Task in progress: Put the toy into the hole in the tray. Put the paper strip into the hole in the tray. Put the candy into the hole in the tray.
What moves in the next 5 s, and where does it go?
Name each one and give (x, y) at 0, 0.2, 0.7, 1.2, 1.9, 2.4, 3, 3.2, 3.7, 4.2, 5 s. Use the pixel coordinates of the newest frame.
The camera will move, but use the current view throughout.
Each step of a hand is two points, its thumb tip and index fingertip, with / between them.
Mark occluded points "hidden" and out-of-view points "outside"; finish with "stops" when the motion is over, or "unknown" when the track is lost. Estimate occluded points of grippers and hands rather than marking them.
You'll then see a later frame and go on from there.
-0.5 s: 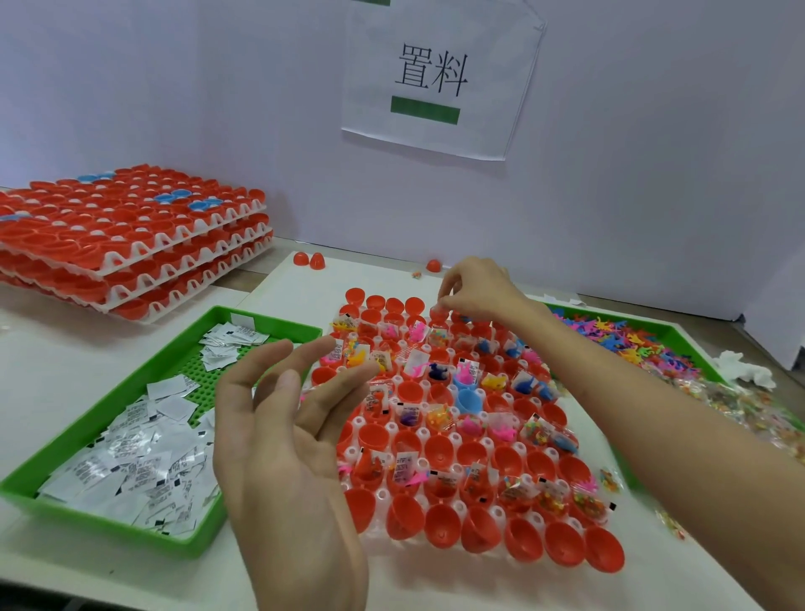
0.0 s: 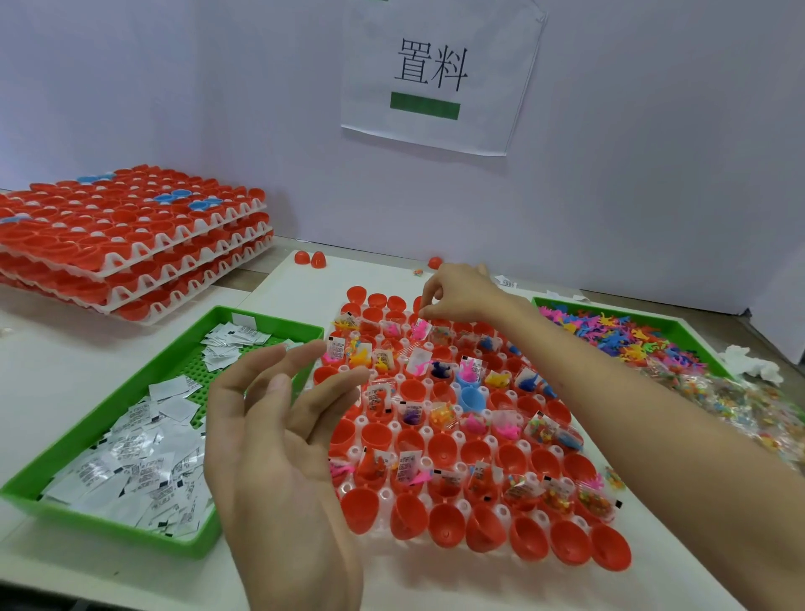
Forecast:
white folded paper strip: hidden hidden hidden hidden (243, 361) (246, 349) (346, 330) (520, 350) (581, 379) (588, 385) (573, 401)
orange plastic toy: hidden hidden hidden hidden hidden hidden (620, 307) (668, 348) (614, 400) (596, 397) (574, 405)
right hand: (415, 304)/(421, 304) (412, 303)/(418, 302) (428, 271)/(431, 274) (587, 339)/(594, 345) (624, 325)/(621, 317) (615, 321)/(613, 314) (641, 296)/(623, 285) (751, 360)/(673, 321) (649, 402)/(628, 378) (608, 389)/(618, 379) (663, 446)/(667, 448)

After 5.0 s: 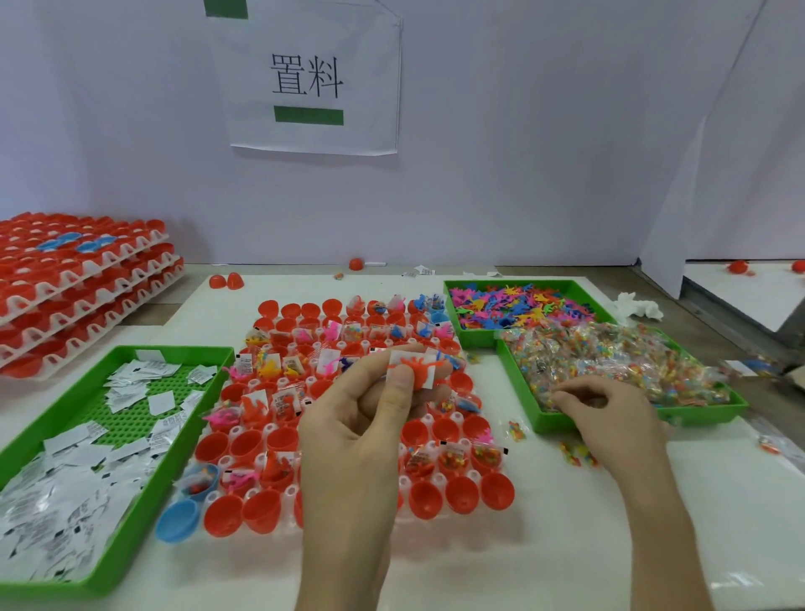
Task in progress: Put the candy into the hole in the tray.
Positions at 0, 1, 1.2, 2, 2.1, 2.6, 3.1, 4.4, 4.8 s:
white folded paper strip: (413, 368) (444, 388) (449, 392) (419, 366) (413, 376) (398, 381) (239, 358) hidden hidden
orange plastic toy: (414, 370) (452, 390) (457, 395) (423, 373) (423, 379) (404, 384) (251, 360) hidden hidden
clear packet of candy: hidden (461, 370) (459, 375) (423, 359) (423, 367) (403, 376) (267, 351) hidden hidden
left hand: (411, 366)/(427, 345) (448, 391)/(443, 357) (471, 401)/(446, 366) (423, 385)/(415, 367) (422, 387)/(410, 360) (407, 399)/(400, 378) (278, 365)/(257, 362) (141, 416)/(137, 407) (135, 413)/(136, 407)
right hand: (550, 392)/(550, 393) (443, 381)/(452, 336) (439, 378)/(452, 353) (420, 390)/(427, 342) (421, 394)/(423, 346) (413, 392)/(414, 350) (251, 364)/(246, 342) (275, 308)/(265, 307) (262, 307)/(258, 300)

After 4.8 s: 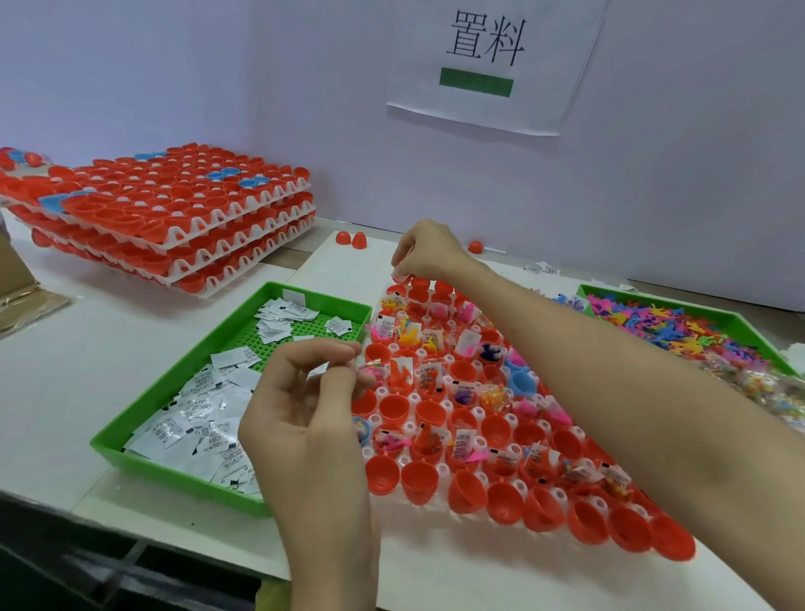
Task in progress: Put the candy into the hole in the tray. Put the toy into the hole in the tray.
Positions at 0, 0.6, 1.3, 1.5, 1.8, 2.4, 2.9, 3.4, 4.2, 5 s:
white folded paper strip: hidden hidden hidden hidden hidden hidden (292, 346) (300, 341) (662, 339) (652, 389)
blue plastic toy: hidden hidden hidden hidden hidden hidden (673, 300) (641, 320) (674, 366) (655, 400)
left hand: (349, 359)/(364, 354) (350, 364)/(362, 357) (343, 362)/(356, 363) (346, 363)/(356, 366) (323, 357)/(349, 352) (330, 361)/(334, 365) (311, 347)/(314, 341) (308, 323)/(307, 316) (656, 325)/(631, 319) (666, 404)/(649, 370)
right hand: (397, 273)/(394, 264) (403, 272)/(399, 267) (397, 273)/(397, 267) (396, 275)/(395, 270) (392, 269)/(398, 260) (664, 339)/(667, 333) (680, 305)/(683, 300) (654, 323)/(643, 301) (708, 367)/(695, 336) (675, 398)/(675, 373)

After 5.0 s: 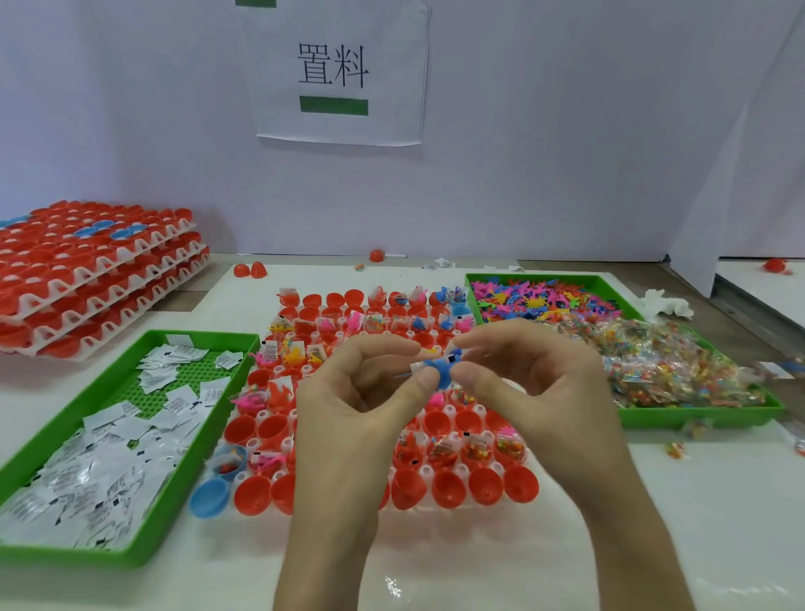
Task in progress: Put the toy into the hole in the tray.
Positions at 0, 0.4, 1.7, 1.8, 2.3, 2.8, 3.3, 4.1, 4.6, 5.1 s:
white folded paper strip: (435, 362) (449, 364) (442, 369) (433, 369) (435, 361) (385, 365) (303, 258) (293, 294) (295, 295) hidden
blue plastic toy: (439, 370) (445, 376) (440, 374) (432, 375) (431, 366) (378, 376) (304, 265) (292, 299) stops
clear packet of candy: hidden (558, 381) (428, 356) (424, 356) (427, 355) (399, 366) (323, 263) hidden hidden hidden
left hand: (442, 372)/(426, 346) (437, 376)/(427, 358) (435, 377)/(426, 360) (432, 374)/(420, 355) (434, 367)/(424, 341) (403, 377)/(397, 358) (160, 421)/(173, 402) (182, 432)/(179, 425) (179, 429)/(173, 438) (180, 430)/(173, 438)
right hand: (456, 365)/(458, 344) (559, 391)/(549, 384) (465, 360)/(450, 351) (458, 367)/(441, 350) (443, 380)/(435, 356) (412, 376)/(401, 360) (324, 256)/(321, 254) (306, 288)/(306, 289) stops

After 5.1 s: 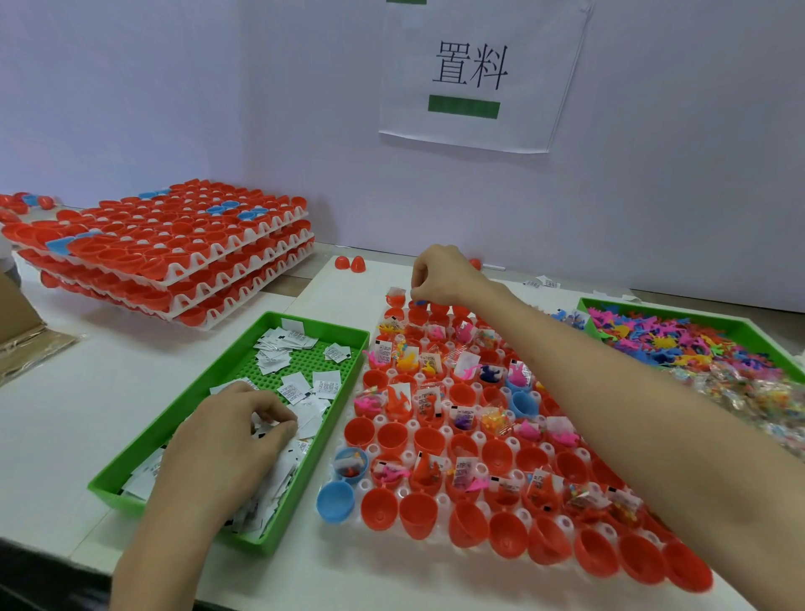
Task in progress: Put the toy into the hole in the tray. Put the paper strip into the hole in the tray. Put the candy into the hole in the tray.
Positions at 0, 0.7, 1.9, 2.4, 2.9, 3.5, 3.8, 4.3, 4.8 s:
white folded paper strip: hidden hidden (282, 406) (361, 378) (466, 340) (638, 382) (656, 369) (655, 395) (630, 403)
orange plastic toy: hidden hidden hidden hidden (651, 326) (682, 405) (663, 396) hidden hidden
left hand: (299, 419)/(297, 427) (296, 422)/(295, 431) (296, 407)/(261, 401) unknown
right hand: (416, 292)/(416, 292) (414, 295)/(414, 293) (648, 339)/(655, 353) (663, 318)/(667, 326) (674, 305)/(651, 295) (699, 385)/(717, 375) (661, 379)/(690, 373) (717, 444)/(707, 432) (760, 438)/(758, 425)

